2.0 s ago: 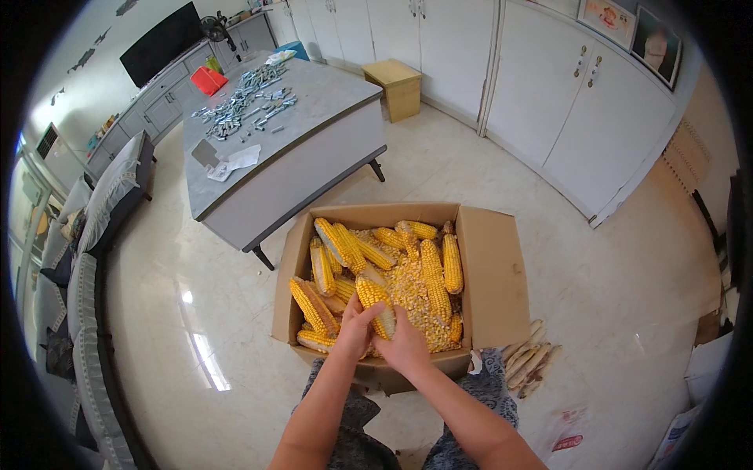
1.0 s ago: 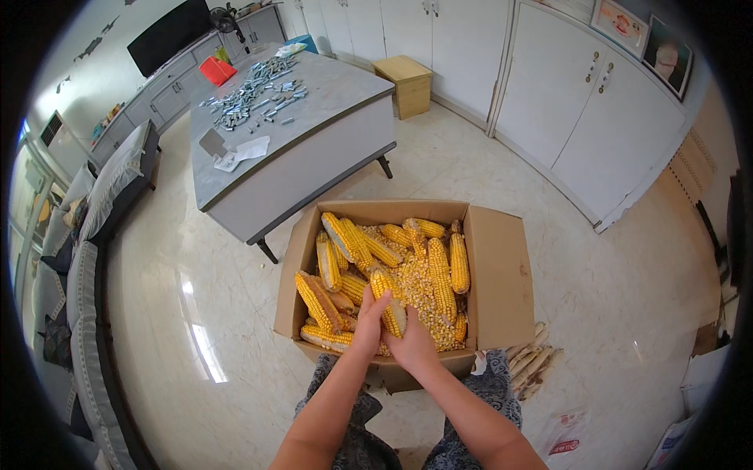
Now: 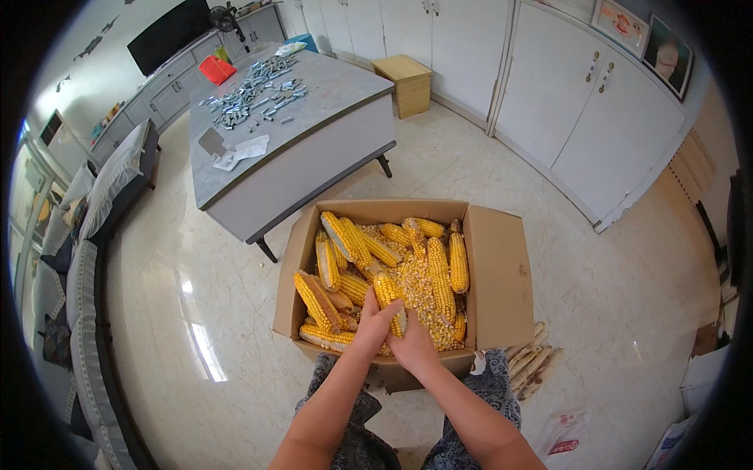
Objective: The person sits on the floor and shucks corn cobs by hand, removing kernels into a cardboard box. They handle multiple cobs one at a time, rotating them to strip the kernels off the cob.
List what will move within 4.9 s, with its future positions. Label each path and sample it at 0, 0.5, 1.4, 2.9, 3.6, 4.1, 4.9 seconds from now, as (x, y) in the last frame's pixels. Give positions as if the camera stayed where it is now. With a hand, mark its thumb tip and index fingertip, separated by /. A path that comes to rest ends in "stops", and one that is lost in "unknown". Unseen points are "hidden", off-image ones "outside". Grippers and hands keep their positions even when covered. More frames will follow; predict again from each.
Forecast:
right hand: (384, 330)/(405, 312) (383, 331)/(403, 309) (381, 328)/(402, 306) (396, 339)/(408, 299) (394, 335)/(405, 295) (392, 334)/(406, 293) (383, 332)/(402, 294)

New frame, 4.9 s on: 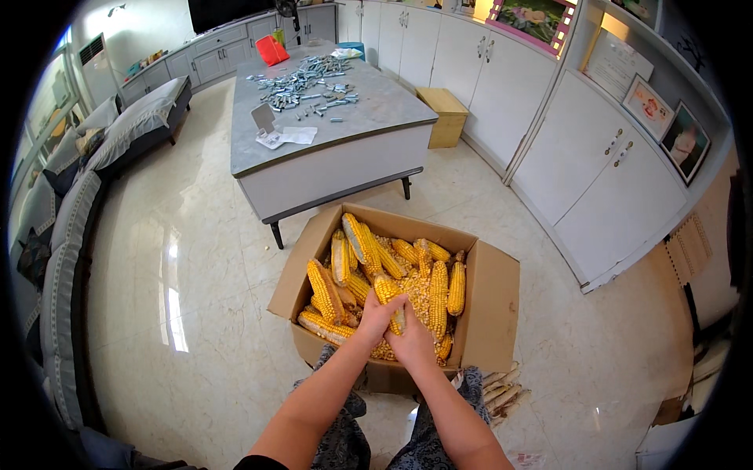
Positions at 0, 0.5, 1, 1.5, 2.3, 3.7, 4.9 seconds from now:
left hand: (402, 295)/(397, 287) (386, 284)/(392, 283) (379, 286)/(391, 286) (378, 287)/(390, 287) (375, 287)/(389, 287) (384, 280)/(379, 275) (393, 288)/(383, 274)
right hand: (386, 330)/(409, 300) (402, 302)/(406, 297) (402, 300)/(398, 305) (394, 301)/(395, 304) (394, 299)/(392, 289) (380, 317)/(398, 319) (384, 316)/(396, 315)

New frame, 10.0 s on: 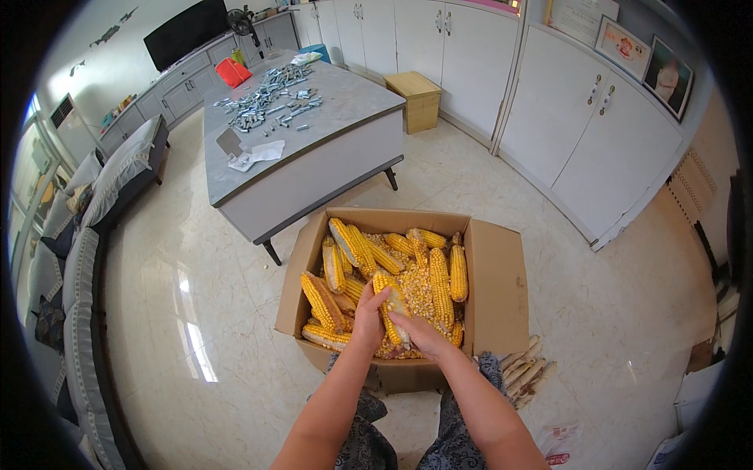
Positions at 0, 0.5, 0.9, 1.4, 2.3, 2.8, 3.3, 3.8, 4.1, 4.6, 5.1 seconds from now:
left hand: (386, 288)/(386, 277) (388, 287)/(382, 277) (384, 285)/(378, 275) (387, 289)/(381, 274) (390, 286)/(381, 274) (388, 285)/(374, 274) (383, 287)/(394, 283) (378, 283)/(396, 288) (372, 281)/(395, 286) (392, 288)/(397, 286) (382, 289)/(393, 287)
right hand: (392, 314)/(384, 324) (388, 319)/(384, 319) (387, 321)/(388, 320) (390, 322)/(393, 322) (385, 326)/(392, 319) (386, 326)/(393, 318) (394, 307)/(389, 318) (406, 294)/(403, 289) (407, 294)/(394, 289) (408, 288)/(403, 280) (407, 290)/(404, 283)

